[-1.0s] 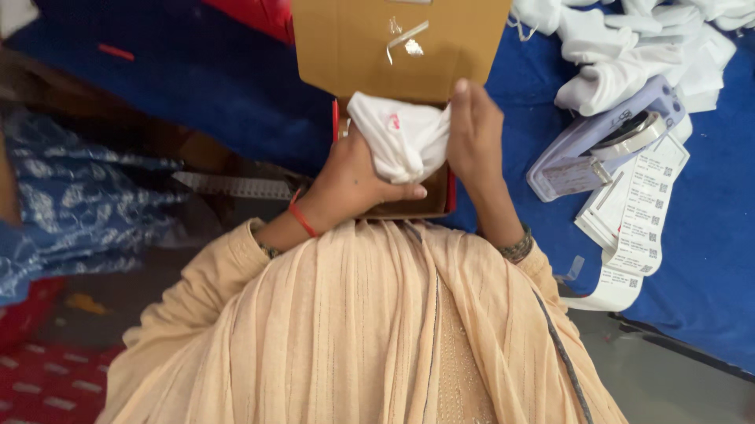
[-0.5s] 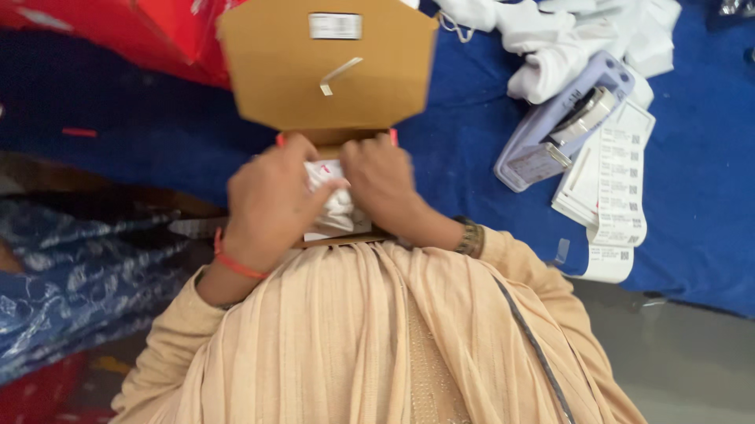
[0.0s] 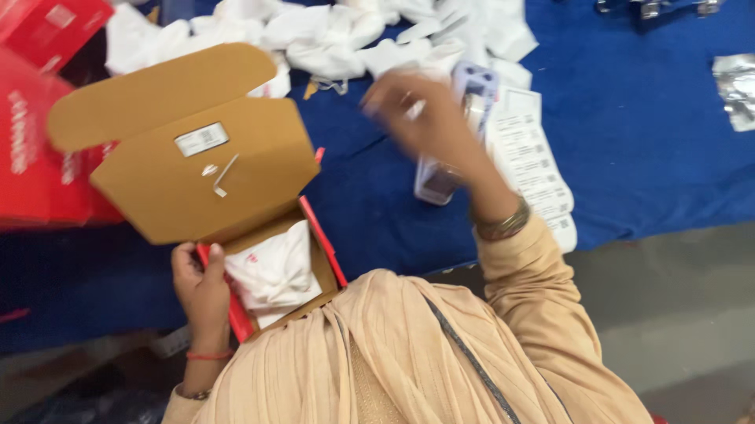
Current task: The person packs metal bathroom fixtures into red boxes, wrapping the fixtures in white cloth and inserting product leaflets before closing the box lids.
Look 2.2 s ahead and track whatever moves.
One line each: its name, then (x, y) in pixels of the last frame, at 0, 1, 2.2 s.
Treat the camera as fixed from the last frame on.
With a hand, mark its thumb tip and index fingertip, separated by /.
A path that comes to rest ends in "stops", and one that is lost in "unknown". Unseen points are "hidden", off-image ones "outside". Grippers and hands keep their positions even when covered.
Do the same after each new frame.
red cardboard box with brown interior: (242, 230) (266, 185) hidden
left hand: (220, 247)/(210, 245) (224, 211)/(208, 203) unknown
right hand: (389, 110)/(388, 99) (341, 170)/(309, 138) (734, 246)/(733, 233)

